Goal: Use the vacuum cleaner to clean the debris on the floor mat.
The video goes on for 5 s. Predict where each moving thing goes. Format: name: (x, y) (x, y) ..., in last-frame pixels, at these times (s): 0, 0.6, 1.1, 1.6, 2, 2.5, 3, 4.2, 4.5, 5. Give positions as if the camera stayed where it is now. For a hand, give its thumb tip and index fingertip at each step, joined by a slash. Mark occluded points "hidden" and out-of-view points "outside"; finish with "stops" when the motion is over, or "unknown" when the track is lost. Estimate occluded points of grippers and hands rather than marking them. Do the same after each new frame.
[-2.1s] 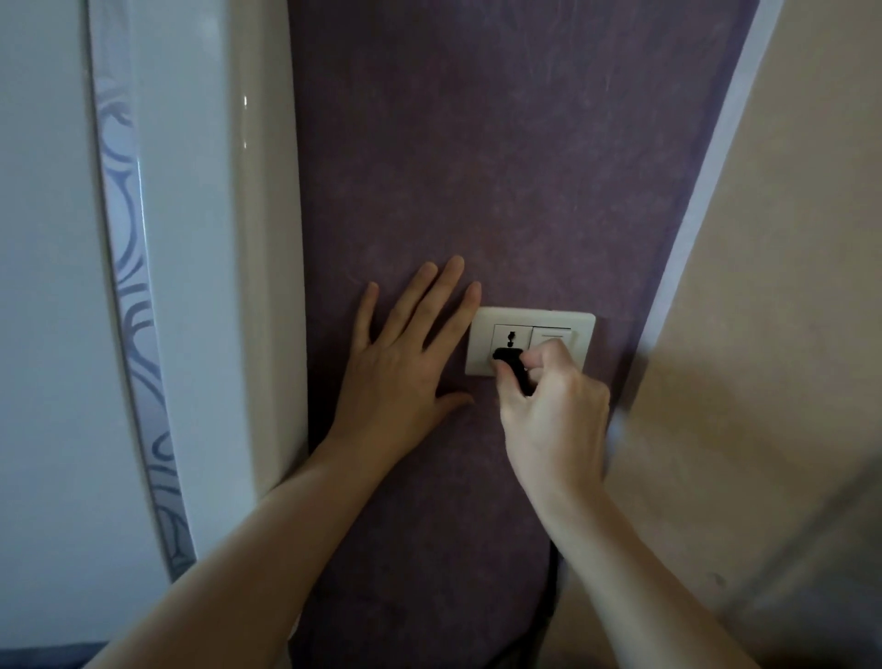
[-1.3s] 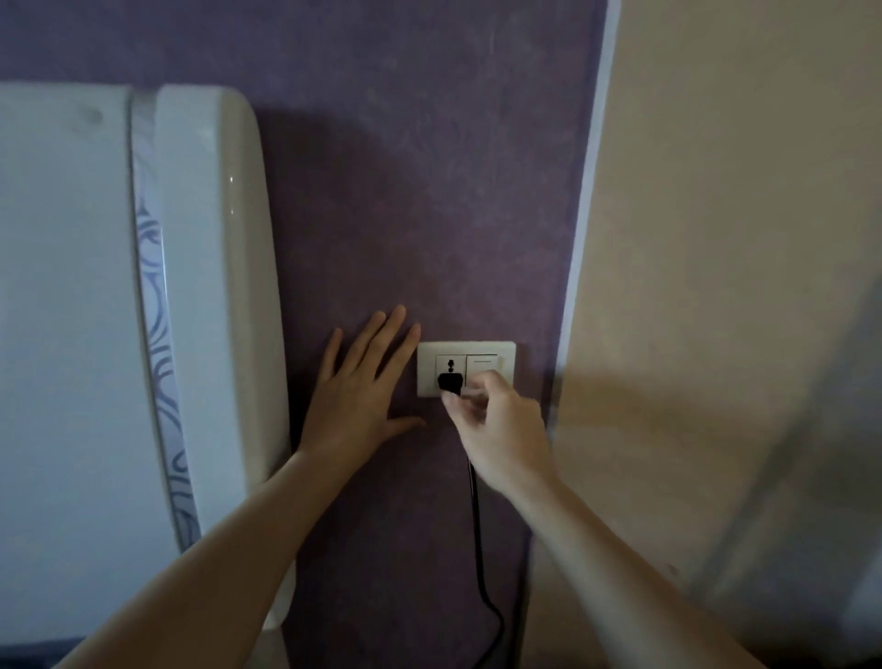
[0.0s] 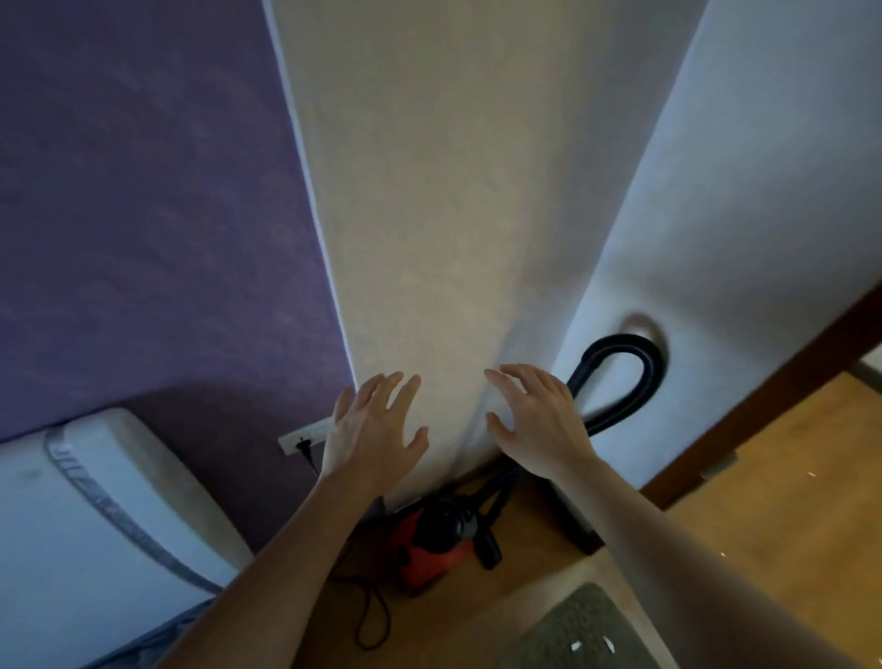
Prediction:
black vacuum cleaner wand with hose and floor nozzle: (604, 421) (604, 421) (604, 421) (555, 419) (560, 419) (582, 475) (605, 598) outside outside outside
left hand: (423, 429)/(411, 379) (539, 399)/(528, 371) (589, 373)/(581, 350) (598, 375)/(596, 360) (604, 374)/(600, 356) (639, 407)/(624, 389) (654, 471)/(650, 412) outside outside outside
right hand: (487, 413)/(488, 370) (580, 417)/(592, 388) (575, 393)/(591, 388) (561, 390)/(568, 392) (564, 390)/(571, 385) (579, 439)/(595, 430) (600, 519)/(602, 521) outside outside outside

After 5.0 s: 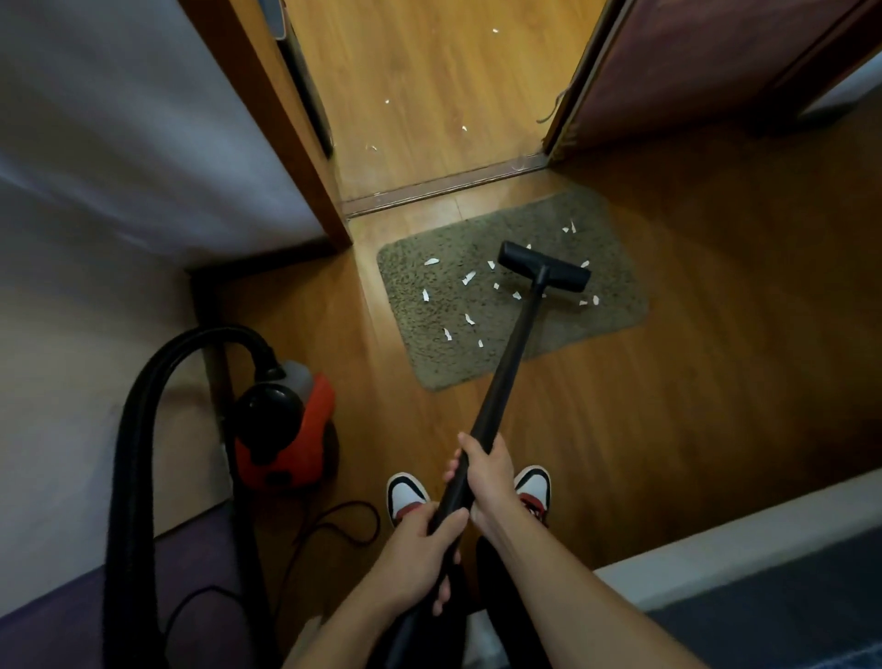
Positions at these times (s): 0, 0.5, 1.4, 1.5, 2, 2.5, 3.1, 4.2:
black vacuum cleaner wand with hose and floor nozzle: (500, 386) (478, 393) (439, 434) (437, 438) (420, 430) (405, 436) (405, 433) (407, 453)
left hand: (465, 510)/(462, 533) (474, 500)/(474, 527) (434, 495)/(430, 496) (429, 507)/(425, 507) (405, 520)/(401, 512) (322, 511)/(296, 490) (320, 508)/(289, 487) (389, 533)/(380, 513)
right hand: (459, 440)/(466, 437) (452, 438)/(457, 439) (416, 445)/(429, 431) (411, 454)/(425, 437) (397, 461)/(410, 441) (382, 469)/(397, 447) (380, 475)/(397, 451) (382, 479)/(396, 466)

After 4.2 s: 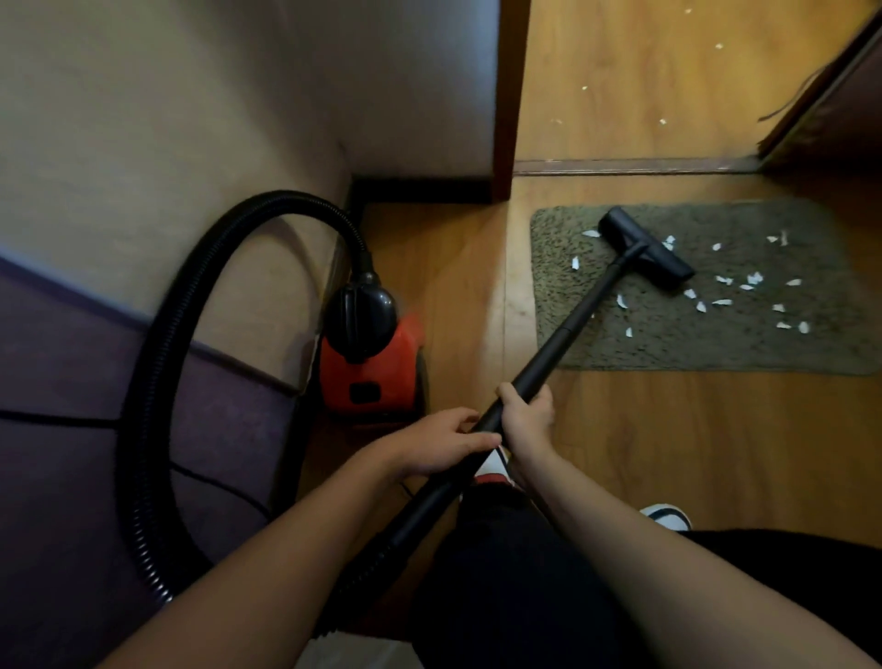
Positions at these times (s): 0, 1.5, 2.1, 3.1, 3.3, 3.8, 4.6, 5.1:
black vacuum cleaner wand with hose and floor nozzle: (549, 356) (545, 372) (568, 353) (615, 319) (604, 348) (575, 394) (612, 326) (628, 312)
left hand: (502, 434)/(488, 420) (496, 451)/(478, 435) (531, 428)/(516, 431) (594, 383)/(576, 393) (589, 424)/(573, 434) (562, 481)/(550, 489) (606, 387)/(601, 397) (628, 371)/(620, 380)
right hand: (500, 387)/(516, 386) (476, 392)/(535, 385) (508, 370)/(546, 366) (570, 337)/(580, 336) (558, 365)/(569, 362) (530, 416)/(568, 402) (574, 349)/(595, 338) (593, 334)/(606, 323)

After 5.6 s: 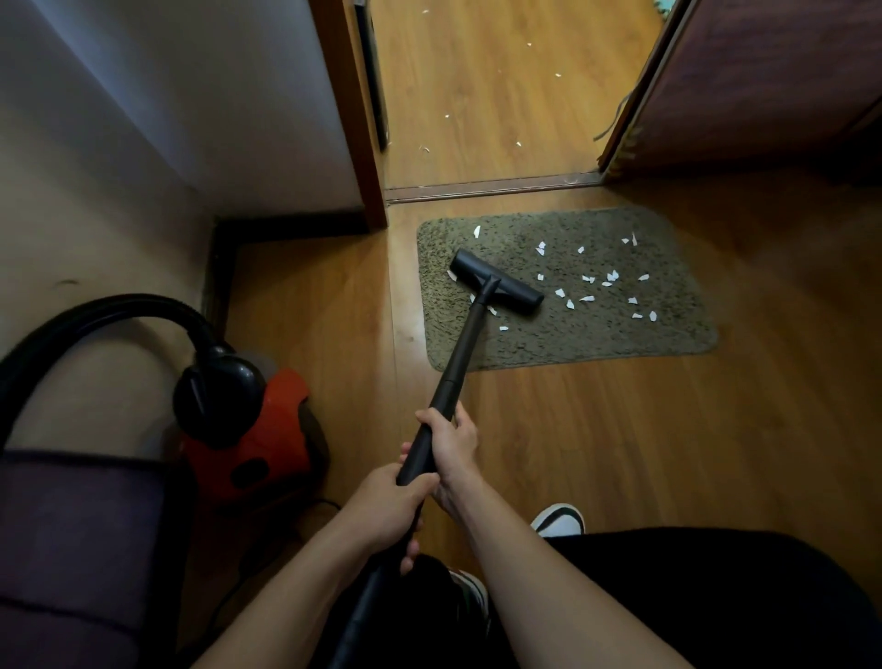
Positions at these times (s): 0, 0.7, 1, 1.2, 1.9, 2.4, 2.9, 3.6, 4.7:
black vacuum cleaner wand with hose and floor nozzle: (449, 386) (424, 423) (464, 385) (478, 364) (460, 397) (426, 457) (463, 409) (486, 391) (435, 477)
left hand: (436, 472)/(433, 480) (409, 513)/(408, 522) (455, 464)/(453, 475) (473, 433)/(470, 445) (449, 482)/(447, 493) (406, 571)/(405, 586) (454, 497)/(452, 508) (481, 475)/(480, 487) (425, 592)/(428, 607)
right hand: (418, 416)/(431, 401) (393, 451)/(411, 428) (435, 412)/(447, 400) (452, 389)/(461, 381) (426, 424)/(439, 411) (391, 484)/(414, 459) (433, 435)/(445, 421) (454, 419)/(465, 407) (404, 504)/(418, 485)

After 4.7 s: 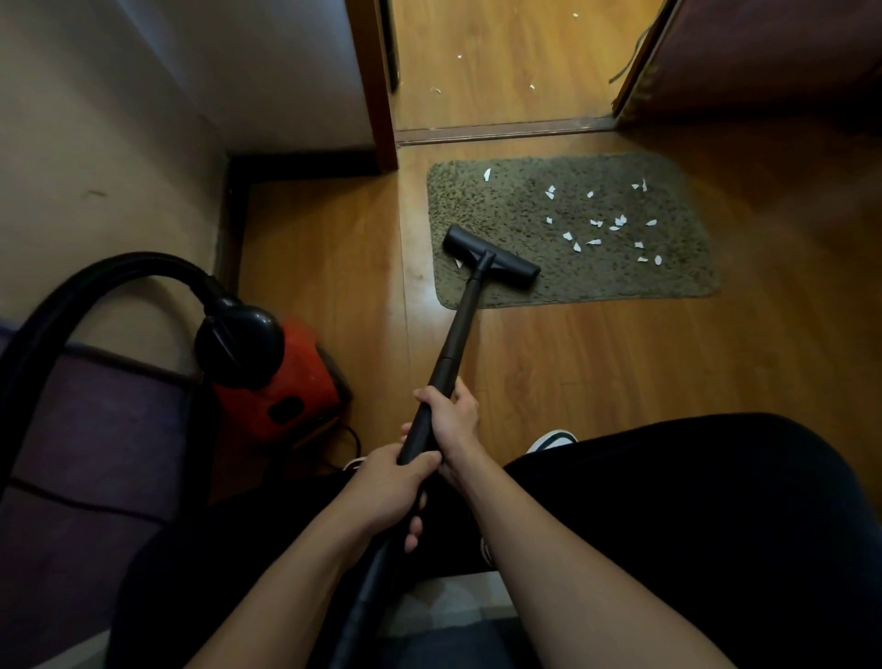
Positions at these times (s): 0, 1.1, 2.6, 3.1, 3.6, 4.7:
black vacuum cleaner wand with hose and floor nozzle: (446, 367) (472, 317) (437, 307) (447, 267) (460, 334) (522, 285)
left hand: (437, 452)/(439, 467) (470, 377)/(466, 396) (438, 372)/(437, 389) (453, 323)/(451, 339) (454, 411)/(451, 427) (523, 344)/(520, 361)
right hand: (417, 395)/(430, 382) (442, 341)/(454, 333) (415, 338)/(423, 329) (428, 295)/(435, 294) (431, 365)/(440, 358) (494, 314)/(501, 310)

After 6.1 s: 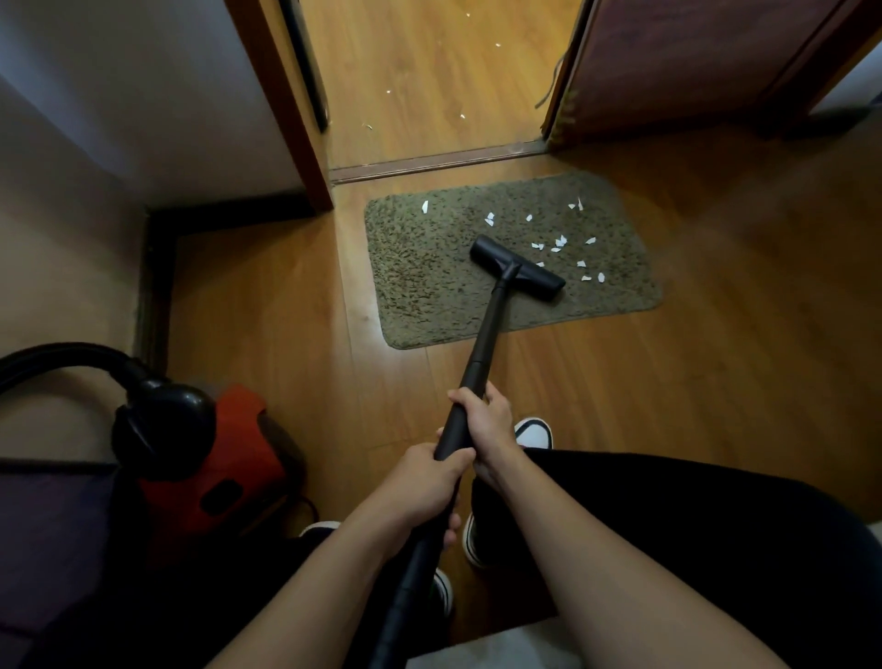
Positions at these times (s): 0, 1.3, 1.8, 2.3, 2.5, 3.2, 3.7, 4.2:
black vacuum cleaner wand with hose and floor nozzle: (477, 370) (411, 378) (388, 293) (400, 268) (400, 291) (432, 340) (464, 270) (475, 263)
left hand: (473, 450)/(467, 466) (407, 463)/(401, 489) (398, 352)/(399, 370) (413, 319)/(413, 333) (407, 350)/(407, 364) (429, 410)/(426, 428) (471, 320)/(467, 338) (481, 311)/(477, 337)
right hand: (441, 393)/(451, 390) (384, 407)/(394, 400) (370, 321)/(379, 321) (385, 296)/(393, 295) (383, 321)/(389, 318) (407, 364)/(413, 361) (441, 295)/(448, 296) (449, 287)/(458, 287)

